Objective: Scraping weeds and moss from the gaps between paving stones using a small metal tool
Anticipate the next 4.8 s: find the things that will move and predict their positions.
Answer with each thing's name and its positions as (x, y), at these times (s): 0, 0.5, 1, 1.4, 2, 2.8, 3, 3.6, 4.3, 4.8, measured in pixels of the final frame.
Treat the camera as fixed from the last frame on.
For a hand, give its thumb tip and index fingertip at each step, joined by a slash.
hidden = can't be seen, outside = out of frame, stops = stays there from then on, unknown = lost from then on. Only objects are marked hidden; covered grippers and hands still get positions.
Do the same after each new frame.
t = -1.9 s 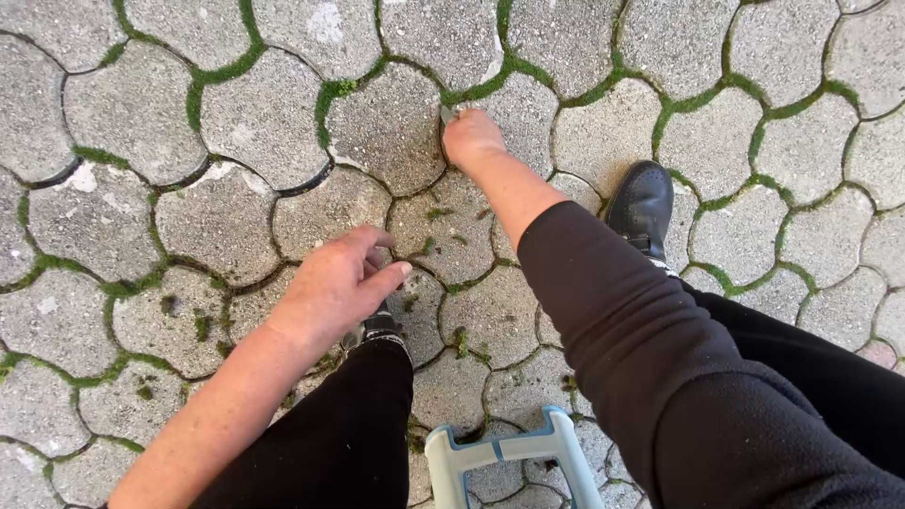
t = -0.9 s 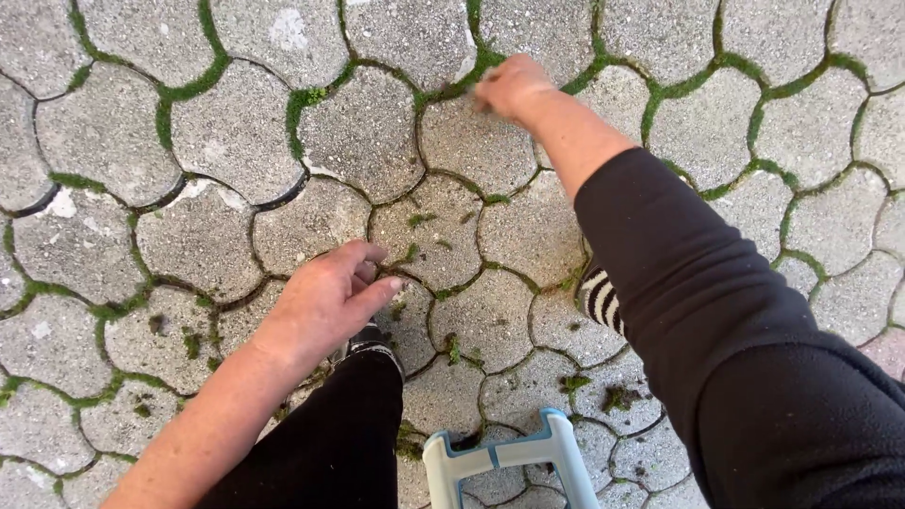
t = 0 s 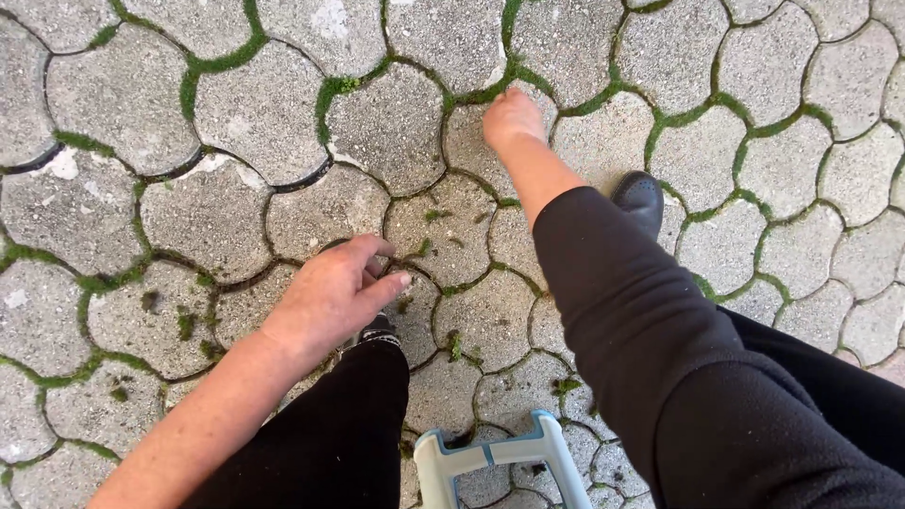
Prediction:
small metal knife: (502, 91) (479, 118) (494, 109) (506, 102) (523, 93) (499, 97) (478, 108) (460, 111) (552, 108) (548, 90)
left hand: (407, 281)/(394, 258) (408, 275)/(397, 251) (418, 279)/(402, 260) (421, 279)/(405, 257) (423, 239)/(403, 224) (459, 156)/(437, 137) (451, 162)/(425, 147) (446, 154)/(409, 137) stops
right hand: (518, 153)/(509, 127) (485, 128)/(486, 142) (506, 92)/(490, 123) (524, 61)/(538, 84) (541, 117)/(528, 102) (504, 104)/(505, 123) (481, 111)/(477, 132) (461, 118)/(466, 133) (448, 114)/(490, 109) (447, 104)/(492, 122)

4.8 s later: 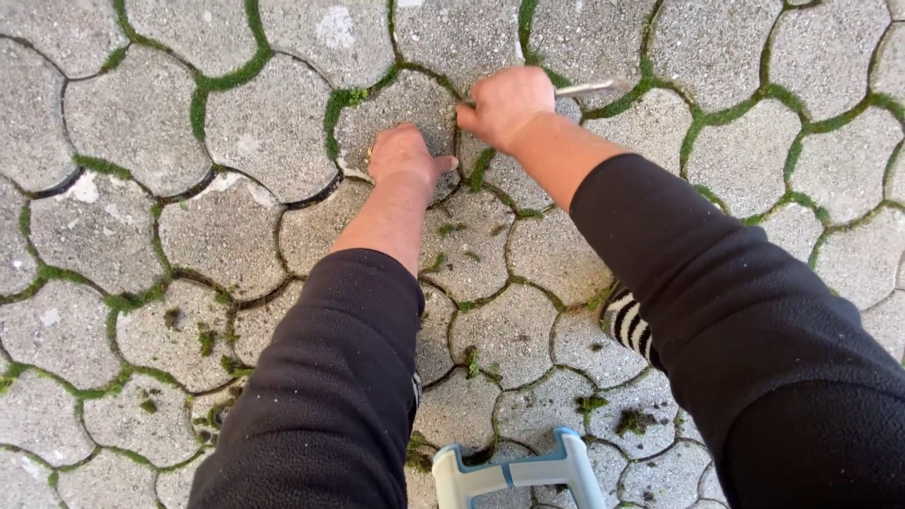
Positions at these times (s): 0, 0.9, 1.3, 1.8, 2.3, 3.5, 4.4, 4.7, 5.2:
small metal knife: (563, 92) outside (535, 15) (647, 72) (522, 90) (540, 70) (539, 10) (534, 19) outside
right hand: (453, 111)/(502, 129) outside/(569, 17) (561, 45)/(559, 44) (544, 80)/(552, 71) (527, 96)/(529, 103) (552, 78)/(559, 91) (574, 60)/(551, 22) (538, 19)/(546, 41) (517, 5)/(523, 52)

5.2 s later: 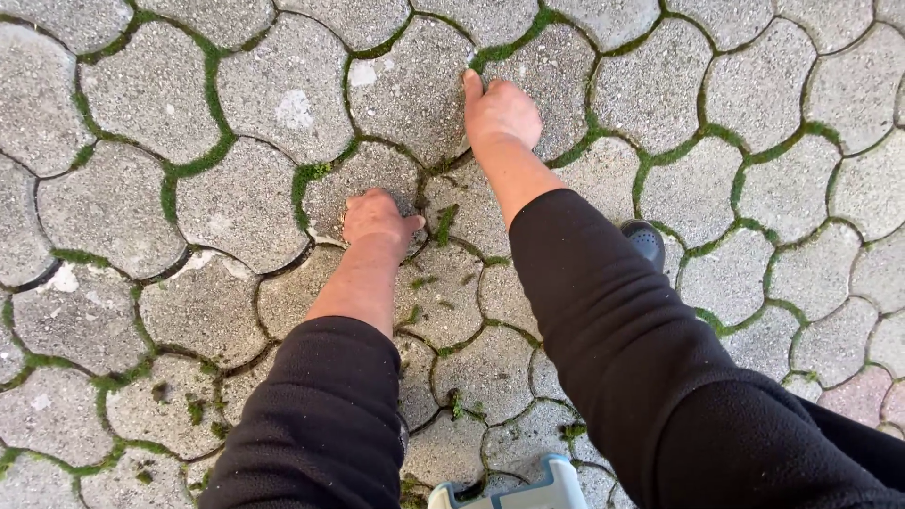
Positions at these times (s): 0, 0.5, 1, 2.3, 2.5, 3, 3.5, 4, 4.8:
small metal knife: (471, 62) (502, 111) (533, 160) (578, 160) (581, 118) (577, 138) (601, 99) (608, 82) (652, 182)
right hand: (468, 74)/(478, 114) (469, 77)/(481, 112) (440, 180)/(467, 184) (467, 151)/(511, 142) (476, 147)/(514, 123) (479, 166)/(513, 172) (497, 127)/(531, 130) (512, 140)/(531, 129) (553, 164)/(577, 171)

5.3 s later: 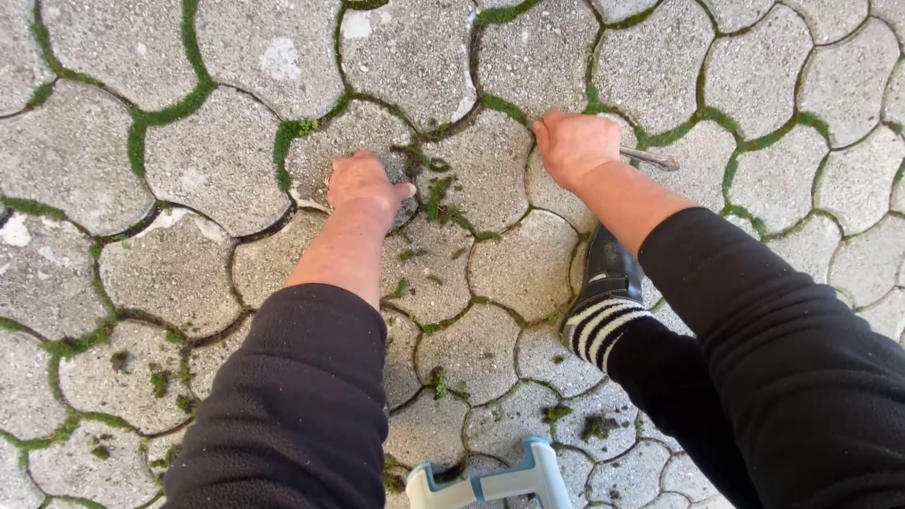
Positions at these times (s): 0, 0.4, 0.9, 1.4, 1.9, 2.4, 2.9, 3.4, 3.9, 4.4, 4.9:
small metal knife: (631, 154) (600, 139) (616, 130) (598, 117) (574, 110) (589, 106) (587, 93) (545, 176) (686, 148) (588, 119) (530, 149)
right hand: (538, 131)/(556, 142) (505, 97)/(526, 130) (517, 113)/(545, 136) (491, 98)/(528, 131) (460, 148)/(508, 158) (473, 108)/(522, 127) (473, 101)/(527, 124) (453, 188)/(474, 193) (602, 103)/(629, 129) (582, 151)/(595, 136) (529, 168)/(539, 164)

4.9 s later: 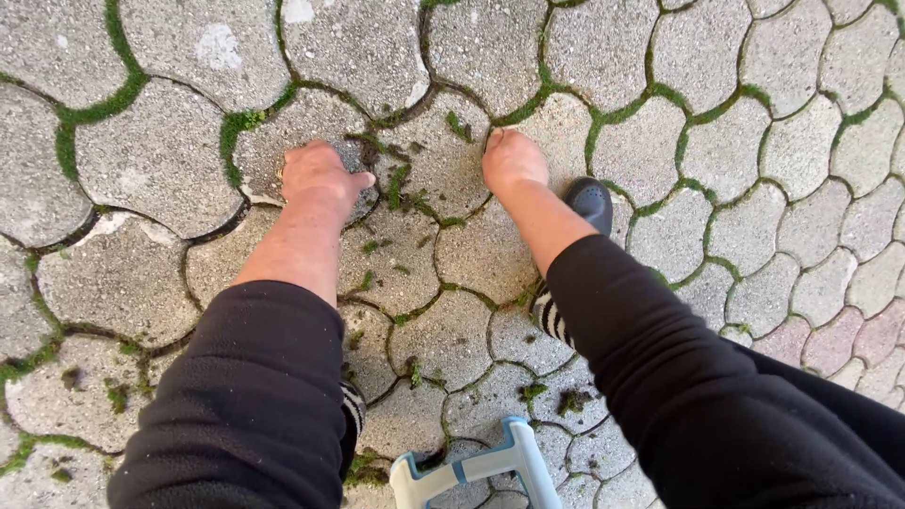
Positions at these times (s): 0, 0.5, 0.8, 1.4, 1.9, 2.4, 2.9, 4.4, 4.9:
small metal knife: (495, 133) (554, 101) (550, 103) (542, 107) (537, 110) (575, 143) (645, 111) hidden (635, 114)
right hand: (495, 153)/(505, 148) (538, 113)/(547, 143) (633, 39)/(647, 64) (550, 99)/(556, 119) (539, 116)/(539, 138) (518, 101)/(535, 127) (570, 62)/(585, 71) (547, 111)/(553, 136) (520, 106)/(575, 72)

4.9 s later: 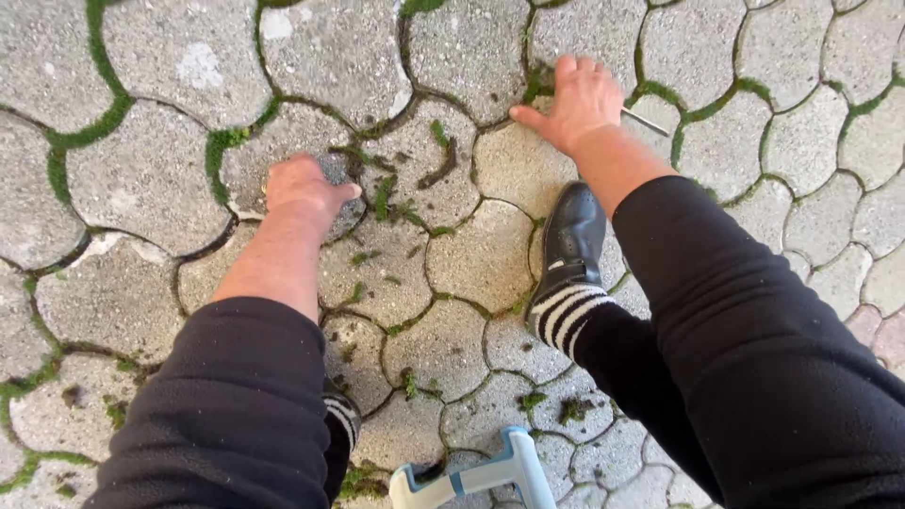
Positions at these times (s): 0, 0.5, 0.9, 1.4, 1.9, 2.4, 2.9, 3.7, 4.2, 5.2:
small metal knife: (628, 113) (632, 150) (520, 117) (551, 111) (582, 116) (599, 154) (626, 171) (658, 127) (632, 120) (680, 104)
left hand: (360, 191)/(318, 176) (362, 194)/(313, 175) (350, 195)/(315, 178) (351, 188)/(317, 174) (357, 193)/(321, 178) (356, 199)/(325, 187) (559, 210)/(531, 203) (552, 287)/(543, 241) (543, 274)/(541, 234) (550, 274)/(548, 237)
right hand: (509, 110)/(565, 73) (525, 99)/(559, 139) (510, 139)/(517, 154) (553, 98)/(547, 114) (575, 115)/(581, 125) (612, 163)/(608, 167) (637, 184)/(634, 185) (661, 128)/(656, 136) (642, 163)/(636, 155) (678, 117)/(680, 132)

